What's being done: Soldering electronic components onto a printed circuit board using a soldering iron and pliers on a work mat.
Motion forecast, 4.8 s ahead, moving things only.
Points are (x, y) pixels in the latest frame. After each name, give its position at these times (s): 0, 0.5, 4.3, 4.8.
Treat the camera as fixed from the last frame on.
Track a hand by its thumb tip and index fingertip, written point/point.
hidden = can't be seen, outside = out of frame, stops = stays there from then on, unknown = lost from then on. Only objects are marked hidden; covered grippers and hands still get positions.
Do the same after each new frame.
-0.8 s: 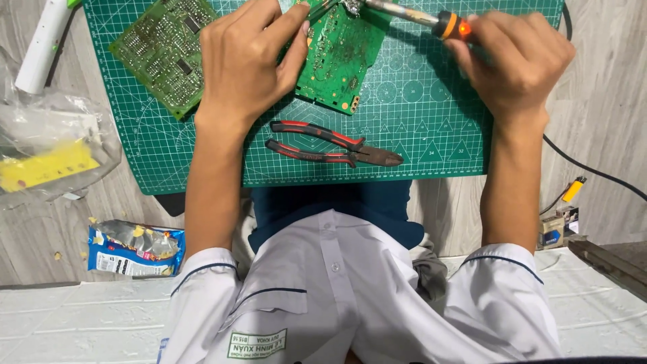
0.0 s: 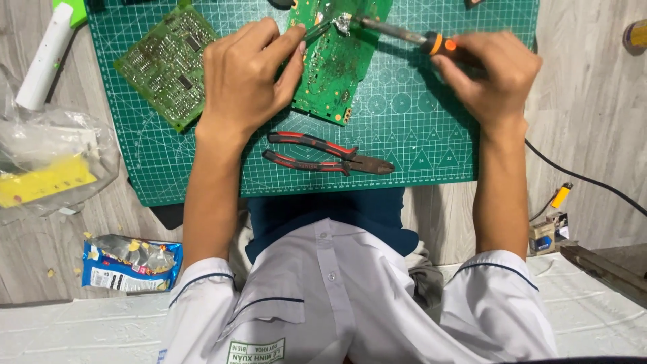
dark metal tweezers: (315, 32) (315, 32) (311, 20) (310, 22)
left hand: (298, 41)/(302, 29) (297, 40)/(300, 29) (295, 33)/(297, 16) (294, 33)/(297, 17)

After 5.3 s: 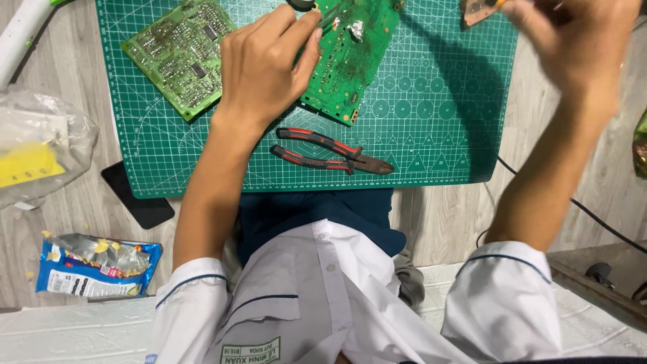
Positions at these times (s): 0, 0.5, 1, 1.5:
soldering iron with black and orange handle: (495, 3) (442, 48) (442, 54) (441, 57)
dark metal tweezers: (326, 16) (332, 21) (337, 25) (337, 25)
right hand: (493, 7)/outside (446, 56)/(459, 42) (445, 63)/(458, 49) (443, 64)/(458, 52)

